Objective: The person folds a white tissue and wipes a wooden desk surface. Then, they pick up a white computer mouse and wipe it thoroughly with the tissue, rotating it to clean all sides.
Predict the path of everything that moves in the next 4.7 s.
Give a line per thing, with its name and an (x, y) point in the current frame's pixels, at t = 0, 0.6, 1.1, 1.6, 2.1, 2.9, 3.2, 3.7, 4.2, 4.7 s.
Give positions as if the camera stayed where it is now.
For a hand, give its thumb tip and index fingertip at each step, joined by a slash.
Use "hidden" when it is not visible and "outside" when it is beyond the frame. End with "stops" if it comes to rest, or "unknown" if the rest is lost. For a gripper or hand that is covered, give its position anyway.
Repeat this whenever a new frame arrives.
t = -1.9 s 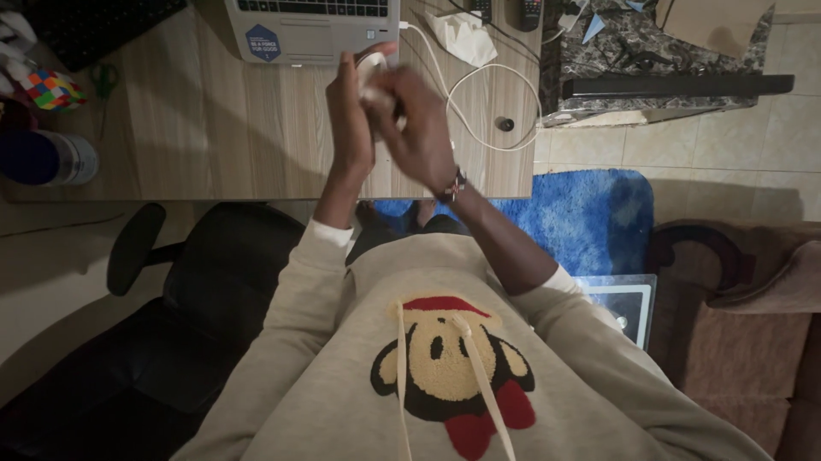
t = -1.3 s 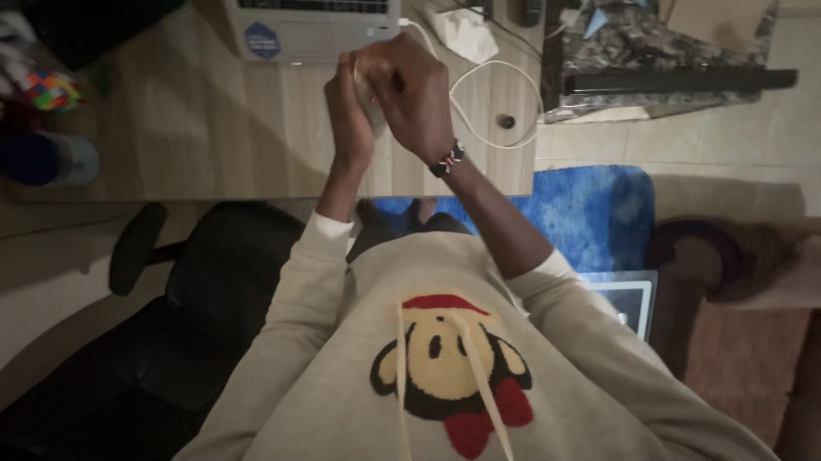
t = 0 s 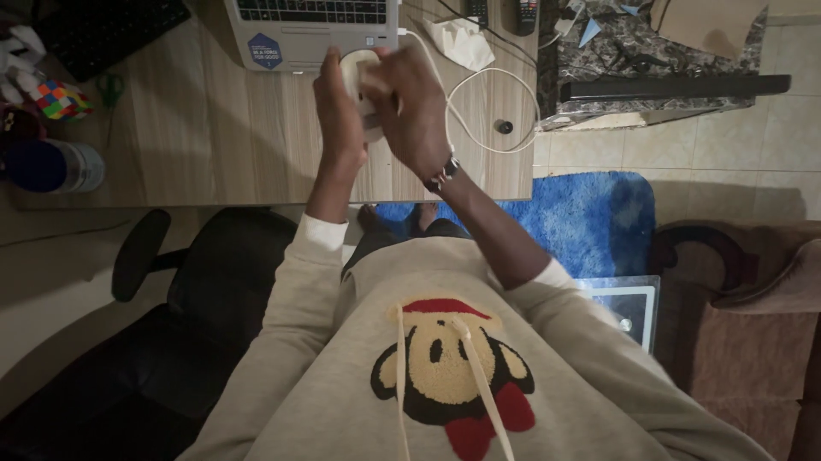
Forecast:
white computer mouse: (363, 92) (368, 94) (366, 83) (381, 92) (363, 70) (359, 54) (373, 79) (372, 73) (372, 82) (380, 84)
small folded white tissue: (367, 109) (382, 54) (385, 86) (404, 42) (370, 105) (366, 81) (384, 59) (366, 107) (370, 86) (389, 31)
left hand: (332, 60)/(344, 55) (339, 52)/(362, 50) (339, 43)/(377, 48) (354, 51)/(386, 57) (327, 19)/(382, 35) (334, 13)/(377, 23) (339, 35)/(371, 34) (345, 29)/(391, 22) (351, 37)/(390, 37) (352, 39)/(391, 46)
right hand: (375, 78)/(379, 58) (383, 59)/(389, 48) (383, 84)/(392, 79) (396, 43)/(411, 42) (377, 113)/(377, 91) (363, 89)/(373, 81) (380, 61)/(387, 49) (377, 104)/(376, 84) (377, 92)/(376, 75) (397, 50)/(402, 33)

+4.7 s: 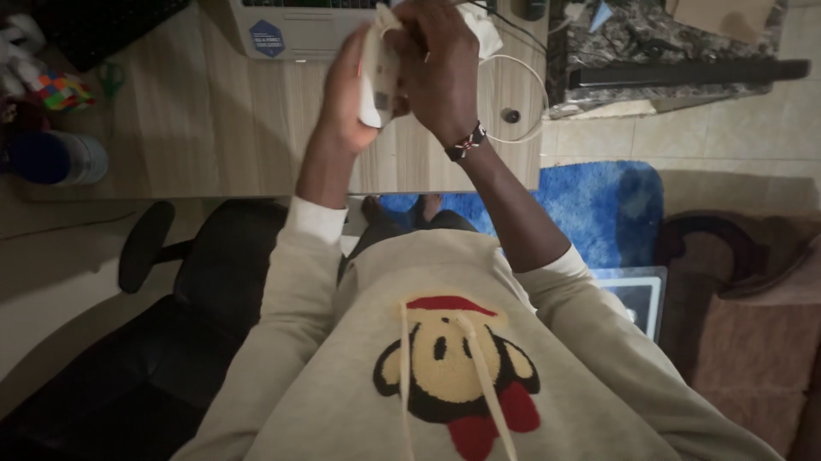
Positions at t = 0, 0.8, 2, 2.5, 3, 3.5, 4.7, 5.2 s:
white computer mouse: (377, 76) (353, 48) (353, 70) (357, 68) (357, 81) (360, 87) (371, 92) (371, 95)
small folded white tissue: (386, 19) (401, 62) (340, 70) (368, 46) (368, 69) (358, 50) (390, 59) (394, 45)
left hand: (348, 28)/(388, 36) (327, 40)/outside (319, 33)/(376, 32) (318, 30)/(374, 19) (305, 47)/(312, 16) (315, 52)/(323, 33) (334, 41)/(372, 10) (338, 46)/(363, 10)
right hand: (394, 40)/(400, 21) (413, 80)/(393, 50) (360, 91)/(350, 51) (377, 51)/(364, 26) (368, 74)/(365, 50) (369, 44)/(371, 38) (395, 51)/(388, 45) (391, 45)/(384, 47)

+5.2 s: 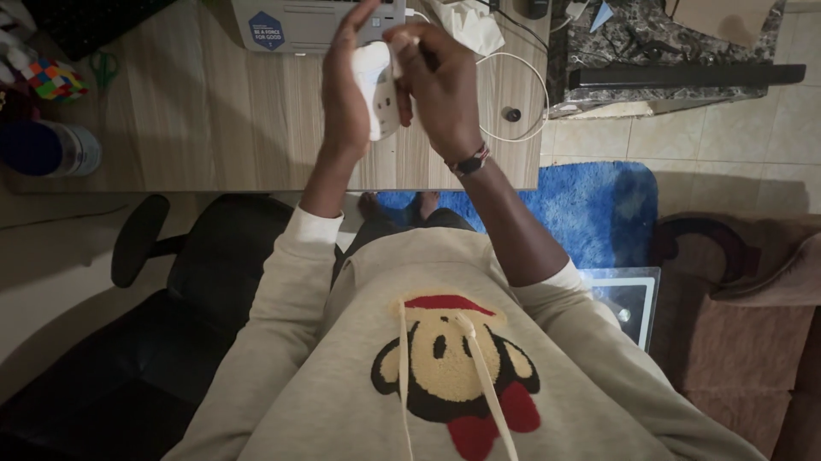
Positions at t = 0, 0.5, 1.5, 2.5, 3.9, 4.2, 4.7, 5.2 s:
small folded white tissue: (400, 41) (393, 64) (420, 64) (393, 49) (420, 25) (409, 40) (394, 60) (403, 43)
left hand: (343, 41)/(370, 5) (342, 31)/(377, 9) (357, 28)/(396, 13) (364, 41)/(390, 39) (358, 35)/(399, 70) (361, 33)/(401, 57) (373, 32)/(418, 47) (373, 40)/(407, 58)
right hand: (397, 40)/(390, 42) (402, 68)/(411, 46) (426, 64)/(422, 44) (388, 60)/(395, 50) (424, 42)/(420, 28) (424, 71)/(406, 36) (404, 88)/(390, 70) (392, 78)/(389, 72)

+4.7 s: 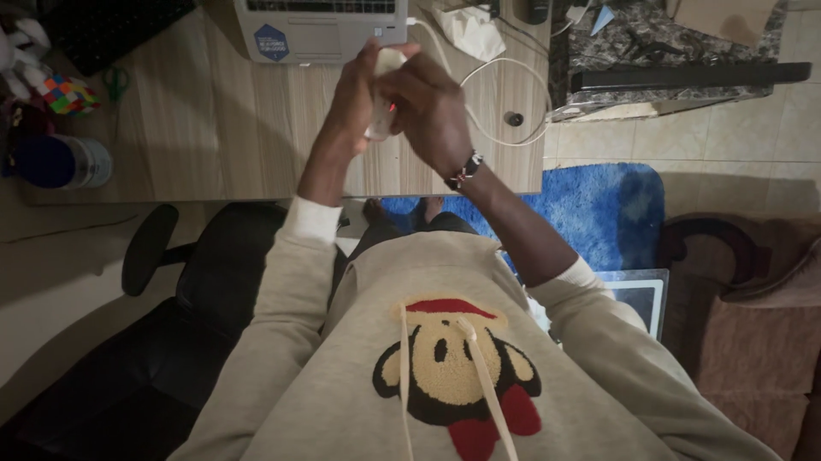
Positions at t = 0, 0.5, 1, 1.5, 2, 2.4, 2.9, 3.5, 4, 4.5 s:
white computer mouse: (384, 95) (383, 100) (377, 102) (383, 95) (386, 74) (378, 82) (366, 72) (385, 69) (390, 108) (394, 93)
small folded white tissue: (387, 64) (395, 47) (403, 31) (381, 60) hidden hidden hidden hidden (403, 62) (415, 101)
left hand: (365, 37)/(411, 51) (367, 46)/(402, 62) (366, 52)/(407, 73) (367, 44)/(404, 62) (355, 35)/(402, 39) (351, 37)/(389, 40) (352, 41)/(382, 42) (353, 30)/(405, 27) (386, 50)/(411, 46) (355, 47)/(393, 54)
right hand: (398, 92)/(383, 74) (386, 82)/(382, 76) (405, 43)/(406, 33) (393, 84)/(384, 68) (385, 92)/(387, 88) (385, 57)/(386, 51) (381, 106)/(377, 94) (382, 112)/(374, 96) (413, 70)/(406, 54) (418, 103)/(416, 86)

